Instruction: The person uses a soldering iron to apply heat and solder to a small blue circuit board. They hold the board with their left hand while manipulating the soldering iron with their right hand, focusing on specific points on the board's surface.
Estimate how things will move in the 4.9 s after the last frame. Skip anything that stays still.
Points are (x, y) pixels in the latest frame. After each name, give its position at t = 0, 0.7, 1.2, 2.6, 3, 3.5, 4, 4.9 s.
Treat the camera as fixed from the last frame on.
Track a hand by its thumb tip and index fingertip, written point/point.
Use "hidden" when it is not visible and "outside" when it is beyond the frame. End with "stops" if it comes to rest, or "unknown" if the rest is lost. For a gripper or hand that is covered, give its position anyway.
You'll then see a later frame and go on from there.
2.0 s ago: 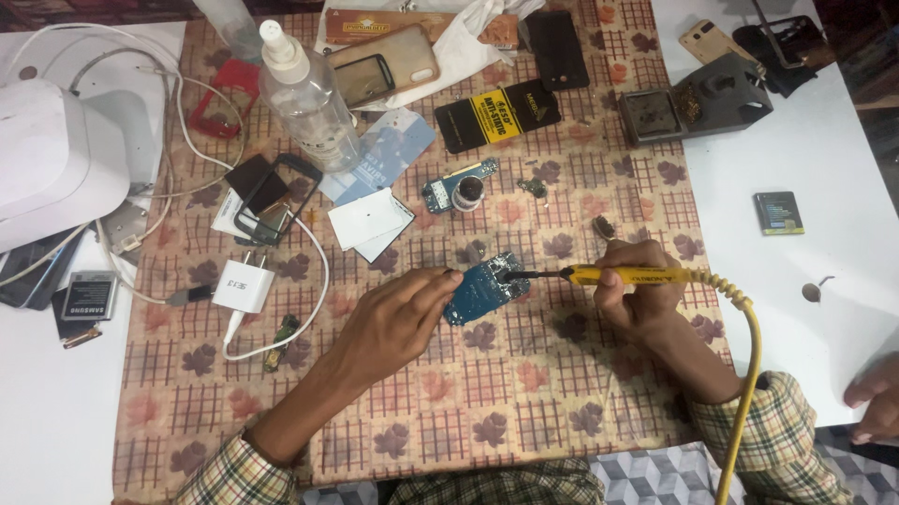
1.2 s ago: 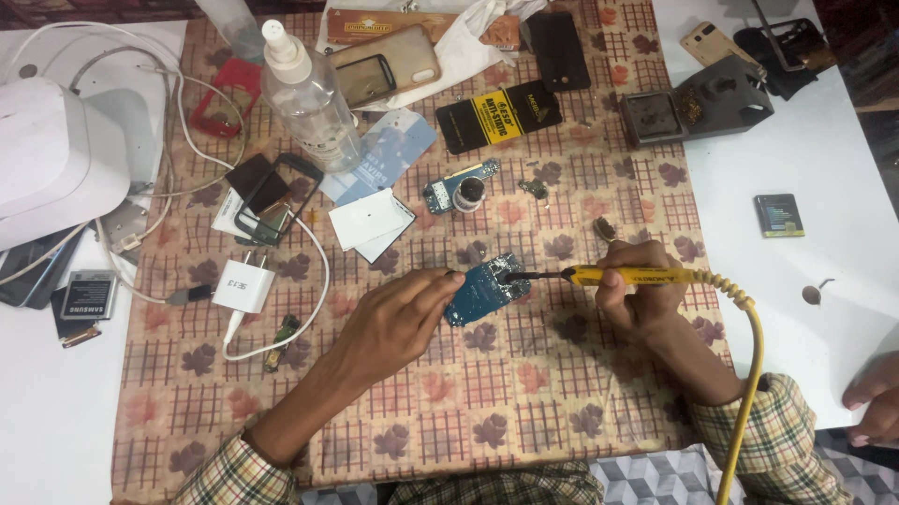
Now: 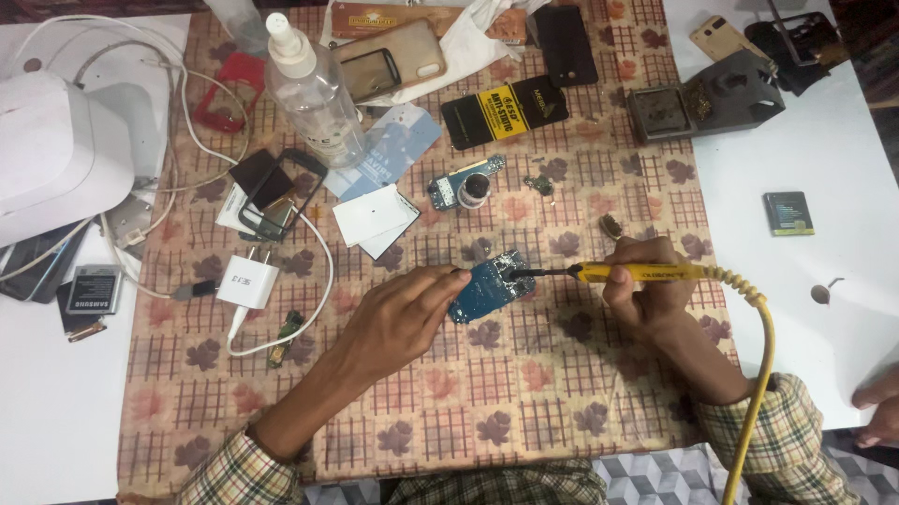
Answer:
yellow soldering iron: (627, 272) (626, 274) (626, 274) (565, 246) (612, 247) (641, 267) (631, 262) (619, 272)
right hand: (618, 257)/(621, 258) (618, 260)/(622, 257) (617, 264)/(628, 260) (570, 266)/(559, 232) (633, 258)/(616, 235) (656, 266)/(658, 253) (643, 262)/(646, 250) (623, 265)/(622, 252)

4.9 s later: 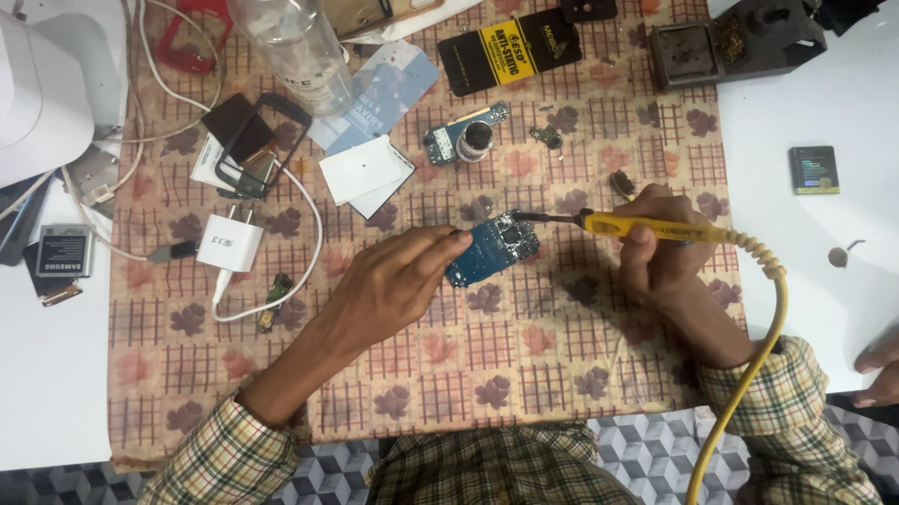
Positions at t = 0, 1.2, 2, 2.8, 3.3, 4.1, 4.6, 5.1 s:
yellow soldering iron: (634, 227) (640, 227) (633, 202) (638, 198) (643, 201) (641, 200) (642, 204) (644, 216)
right hand: (638, 220)/(638, 205) (638, 221)/(658, 207) (637, 179)/(632, 183) (642, 181)/(637, 179) (651, 181)/(643, 186) (644, 182)/(644, 183) (634, 188)/(649, 184) (629, 203)/(654, 200)

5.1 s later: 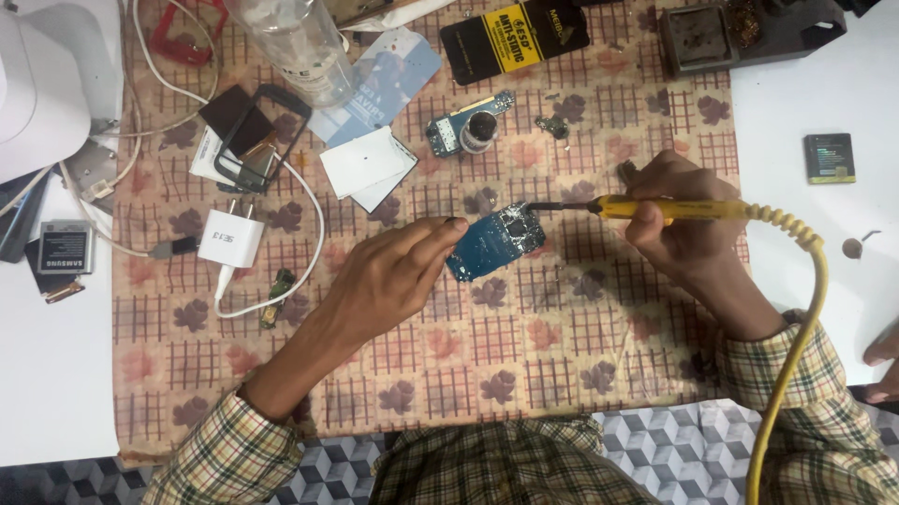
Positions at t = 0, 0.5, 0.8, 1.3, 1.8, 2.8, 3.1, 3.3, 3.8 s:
yellow soldering iron: (648, 209) (647, 216) (639, 226) (635, 227) (639, 222) (639, 213) stops
left hand: (449, 256)/(451, 222) (449, 256)/(452, 222) (450, 257)/(453, 222) (450, 257)/(453, 224) (450, 259)/(453, 225) (449, 258)/(452, 225) (455, 260)/(455, 228) (454, 260)/(452, 242) (439, 248)/(458, 246)
right hand: (632, 196)/(658, 192) (624, 210)/(654, 197) (634, 202)/(652, 193) (623, 215)/(641, 201) (631, 207)/(640, 204) (633, 202)/(639, 196) stops

